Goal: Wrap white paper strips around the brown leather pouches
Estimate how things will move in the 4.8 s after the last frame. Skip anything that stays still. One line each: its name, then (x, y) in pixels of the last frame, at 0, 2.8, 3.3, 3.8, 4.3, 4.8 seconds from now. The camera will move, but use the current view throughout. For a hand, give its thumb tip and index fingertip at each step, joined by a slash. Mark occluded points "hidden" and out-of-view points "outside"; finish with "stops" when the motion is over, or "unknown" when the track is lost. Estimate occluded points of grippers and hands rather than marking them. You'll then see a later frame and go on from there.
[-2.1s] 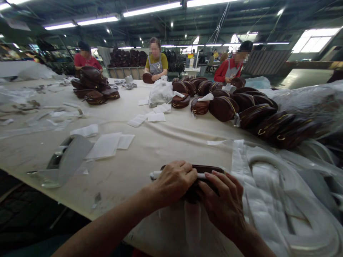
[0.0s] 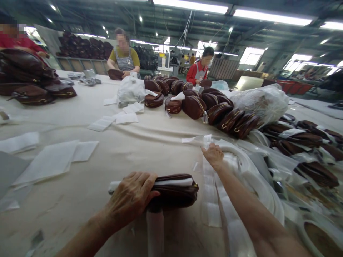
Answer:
brown leather pouch: (163, 191) (161, 188) (157, 187) stops
thin white paper strip: (155, 230) (149, 165) (150, 161) (152, 168) (152, 171) (153, 172)
white foam-wrapped strap bundle: hidden (160, 182) (160, 182) (161, 192) (160, 194) (160, 195)
left hand: (159, 189)/(158, 178) (159, 165)/(154, 168) unknown
right hand: (204, 146)/(210, 146) (161, 162)/(157, 158) (151, 159)/(152, 162) (151, 180)/(150, 182) (156, 188)/(149, 189) (158, 197)/(151, 195)

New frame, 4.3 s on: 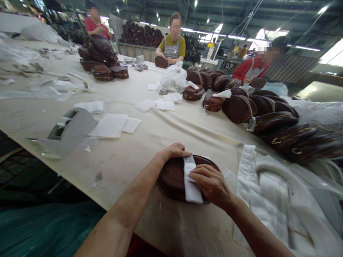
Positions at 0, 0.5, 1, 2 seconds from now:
left hand: (191, 154)/(184, 156) (191, 156)/(184, 157) (191, 199)/(195, 176) (180, 182)/(188, 175)
right hand: (194, 179)/(186, 177) (193, 187)/(186, 183) (199, 193)/(188, 189) (208, 192)/(188, 181)

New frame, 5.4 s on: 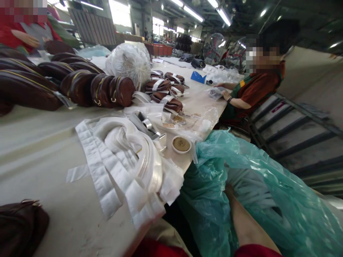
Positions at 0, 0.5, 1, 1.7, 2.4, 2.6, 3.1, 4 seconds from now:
long white foam strip: hidden (242, 180) (185, 207) outside outside outside outside hidden

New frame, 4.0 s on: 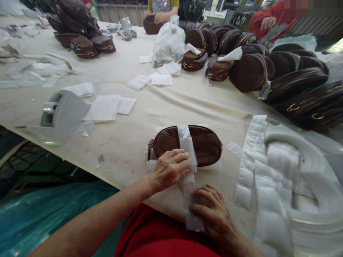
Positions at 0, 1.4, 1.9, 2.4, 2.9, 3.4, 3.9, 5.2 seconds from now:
thin white paper strip: (189, 186) (188, 174) (189, 174) (189, 175) (189, 178) (186, 181) (187, 181) (194, 192)
right hand: (202, 213)/(191, 209) (194, 162)/(191, 160) (195, 166)/(192, 169) (197, 170)/(191, 172) (202, 178)/(194, 176) (197, 200)/(188, 193) (207, 204)/(189, 193) (216, 224)/(198, 217)

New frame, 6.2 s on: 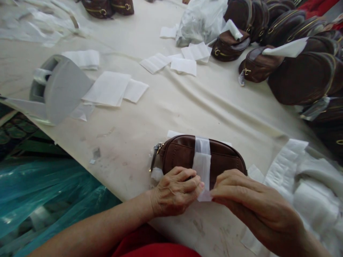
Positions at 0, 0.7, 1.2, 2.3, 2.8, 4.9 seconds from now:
thin white paper strip: (204, 178) (202, 165) (203, 158) (203, 154) (203, 157) hidden
left hand: (196, 193)/(204, 188) (202, 192)/(198, 189) (202, 189)/(207, 179) (204, 191)/(208, 180) (206, 192)/(210, 180) unknown
right hand: (223, 198)/(210, 201) (207, 154)/(201, 158) (204, 153)/(201, 158) (203, 153)/(200, 150) (202, 154)/(197, 146) outside

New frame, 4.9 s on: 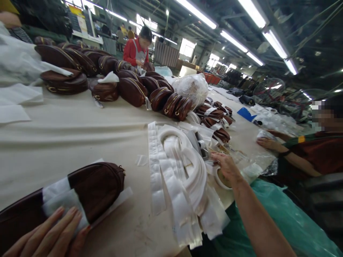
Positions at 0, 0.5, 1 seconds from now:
right hand: (212, 154)/(211, 156) (218, 175)/(218, 178) unknown

